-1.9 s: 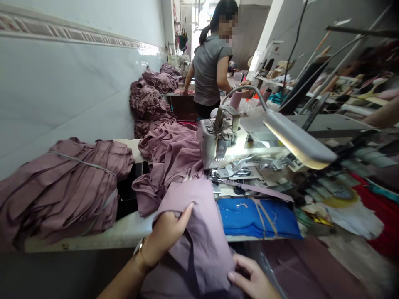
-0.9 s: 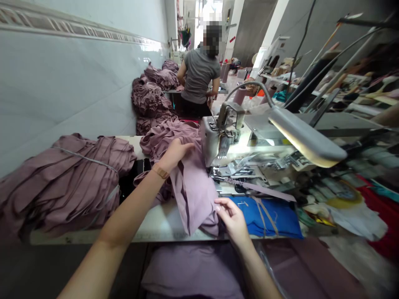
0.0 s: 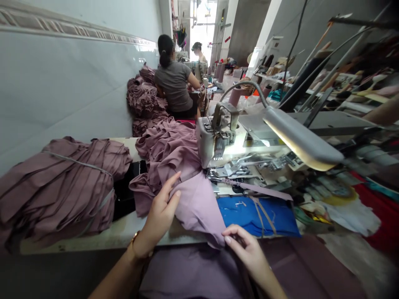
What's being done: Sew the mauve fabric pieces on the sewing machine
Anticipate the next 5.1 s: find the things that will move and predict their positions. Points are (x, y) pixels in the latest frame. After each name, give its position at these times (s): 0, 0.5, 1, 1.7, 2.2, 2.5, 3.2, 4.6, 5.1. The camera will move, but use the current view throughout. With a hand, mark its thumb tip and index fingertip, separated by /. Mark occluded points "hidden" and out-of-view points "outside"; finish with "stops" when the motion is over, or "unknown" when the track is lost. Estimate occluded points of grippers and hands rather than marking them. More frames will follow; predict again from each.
mauve fabric piece: (192, 199) (190, 182) (182, 164) (174, 207) (194, 213) (191, 219) (192, 203) (182, 225) (194, 227)
left hand: (180, 191)/(181, 175) (179, 155)/(187, 149) (176, 130)/(186, 129) (150, 225)/(150, 202) (205, 196)/(214, 190) (202, 193)/(211, 185) (188, 181)/(187, 167) (184, 193)/(189, 186) (185, 217)/(177, 230)
right hand: (225, 236)/(223, 237) (216, 209)/(213, 206) (213, 193)/(206, 185) (194, 210)/(187, 205) (211, 224)/(213, 225) (207, 203)/(208, 184) (210, 218)/(210, 218) unknown

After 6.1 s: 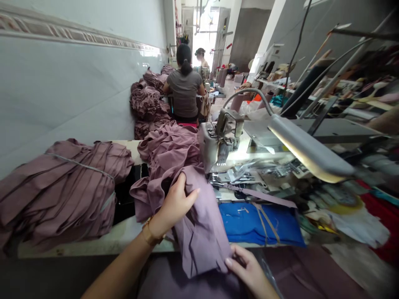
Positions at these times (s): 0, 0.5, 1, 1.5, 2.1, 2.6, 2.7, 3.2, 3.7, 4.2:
mauve fabric piece: (198, 220) (194, 198) (186, 194) (197, 216) (192, 198) (177, 180) (177, 179) (173, 173) (170, 167) (166, 182)
mauve fabric piece: hidden hidden hidden hidden hidden hidden hidden (183, 273) (183, 273) (197, 284)
right hand: (224, 258)/(227, 264) (215, 220)/(217, 226) (204, 240)/(198, 235) (229, 269)/(227, 276) (220, 228)/(222, 234) (214, 209)/(215, 210) (214, 207)/(217, 205) (212, 200)/(207, 190) (213, 261)/(207, 262) (211, 265)/(203, 264)

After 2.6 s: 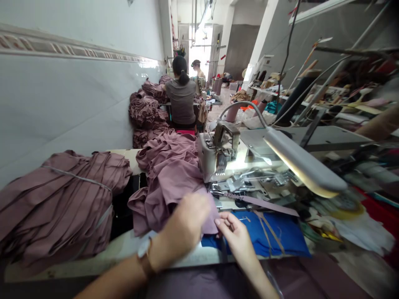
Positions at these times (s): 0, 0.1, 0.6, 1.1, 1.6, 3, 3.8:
mauve fabric piece: (178, 191) (177, 190) (173, 183) (170, 177) (166, 194) stops
mauve fabric piece: hidden hidden (185, 292) (185, 292) outside (194, 292) (199, 274)
left hand: (196, 207)/(209, 196) (207, 229)/(217, 216) (199, 196)/(208, 190) (170, 188)/(169, 177) outside (203, 196)/(209, 188) (199, 204)/(211, 200)
right hand: (216, 219)/(217, 220) (216, 217)/(218, 215) (214, 210)/(207, 199) (216, 277)/(210, 278) (214, 281)/(206, 280) (215, 244)/(216, 242) (225, 248)/(223, 246)

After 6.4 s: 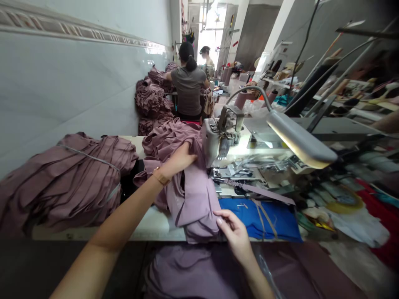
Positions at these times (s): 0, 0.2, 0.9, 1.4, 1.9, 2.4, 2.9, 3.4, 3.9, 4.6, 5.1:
mauve fabric piece: (192, 198) (191, 191) (192, 204) (190, 185) (185, 166) (172, 181) (189, 212) (194, 216) (193, 215) (192, 215) (182, 217)
left hand: (195, 152)/(194, 148) (193, 149)/(193, 150) (177, 189)/(176, 191) (177, 158)/(178, 156) (178, 132)/(180, 131) (150, 185)/(147, 171) (205, 197)/(218, 193) (202, 192)/(215, 190) (203, 188)/(213, 183) unknown
right hand: (217, 217)/(214, 213) (214, 204)/(212, 200) (227, 243)/(216, 240) (218, 211)/(216, 199) (216, 196)/(210, 187) (208, 206)/(204, 197) (207, 215)/(204, 218) (212, 213)/(213, 201) (211, 200)/(211, 181) (205, 256)/(187, 242) (183, 294)/(178, 298)

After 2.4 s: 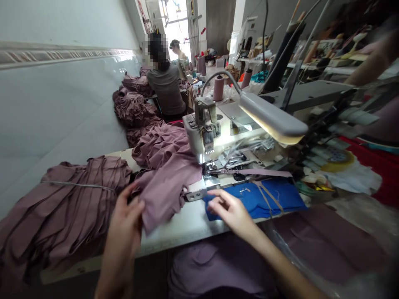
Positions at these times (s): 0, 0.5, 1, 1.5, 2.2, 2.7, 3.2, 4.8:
mauve fabric piece: (168, 187) (193, 213) (197, 216) (196, 214) (193, 217) (184, 223) (208, 228) (184, 189)
left hand: (145, 198)/(139, 184) (205, 194)/(216, 186) (200, 190)/(213, 184) (201, 185)/(210, 177) unknown
right hand: (210, 201)/(204, 193) (210, 210)/(209, 214) (215, 208)/(214, 195) (211, 195)/(208, 176) (213, 255)/(194, 246) (203, 297)/outside (253, 284)/(245, 275) (215, 196)/(214, 193)

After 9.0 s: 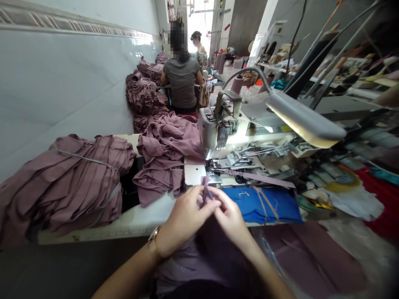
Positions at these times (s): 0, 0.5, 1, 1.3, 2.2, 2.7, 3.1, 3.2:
mauve fabric piece: (203, 249) (188, 239) (162, 249) (174, 252) (198, 230) (201, 227) (203, 225) (203, 225)
left hand: (211, 198)/(209, 193) (173, 203)/(181, 201) (133, 160)/(137, 152) (169, 158)/(174, 151) (201, 185)/(211, 180) (203, 185)/(215, 179) (202, 175)/(211, 170) (200, 168)/(209, 164)
right hand: (209, 203)/(205, 190) (200, 263)/(207, 261) (218, 226)/(207, 231) (221, 219)/(219, 228) (207, 193)/(210, 179) (225, 227)/(226, 230) (224, 221)/(228, 223) (221, 221)/(226, 225)

